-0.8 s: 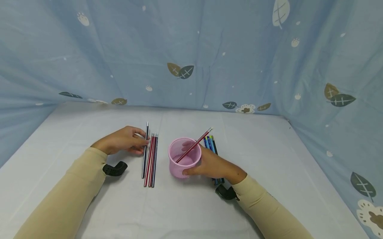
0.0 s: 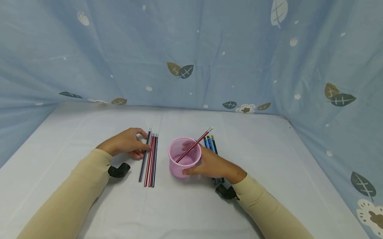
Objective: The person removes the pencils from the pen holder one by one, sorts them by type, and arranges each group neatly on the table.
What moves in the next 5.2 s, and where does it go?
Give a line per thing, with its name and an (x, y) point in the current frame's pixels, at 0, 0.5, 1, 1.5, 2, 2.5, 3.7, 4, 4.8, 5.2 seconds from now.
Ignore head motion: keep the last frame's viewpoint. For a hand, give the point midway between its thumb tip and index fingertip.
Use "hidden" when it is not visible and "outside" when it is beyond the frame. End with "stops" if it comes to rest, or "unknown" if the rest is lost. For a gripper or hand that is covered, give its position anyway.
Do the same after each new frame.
dark blue striped pencil: (145, 155) (146, 157) (142, 142) stops
left hand: (147, 144) (148, 140) (150, 130) (161, 127) (171, 132) (177, 138) (187, 148) (188, 151) (187, 152) (188, 154)

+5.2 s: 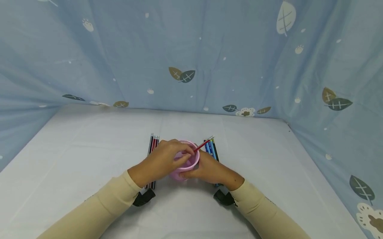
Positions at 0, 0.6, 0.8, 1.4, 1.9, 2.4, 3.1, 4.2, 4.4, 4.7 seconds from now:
red striped pencil: (196, 149) (195, 149) (197, 151) (199, 156) (196, 153) (193, 151) (192, 149) (190, 146) (185, 141) (182, 139)
left hand: (190, 158) (190, 158) (191, 158) (193, 163) (192, 162) (189, 161) (188, 160) (188, 157) (185, 152) (182, 149)

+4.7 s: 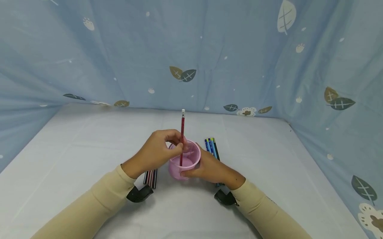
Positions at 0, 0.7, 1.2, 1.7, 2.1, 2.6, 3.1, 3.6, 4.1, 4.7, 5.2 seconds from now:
red striped pencil: (182, 137) (175, 132) (166, 124) (158, 118) (154, 116) (153, 123) (155, 130) (151, 137) (148, 142) (144, 149) (144, 155)
left hand: (182, 147) (177, 140) (168, 131) (160, 122) (155, 114) (153, 119) (154, 124) (150, 126) (147, 127) (145, 134) (147, 142)

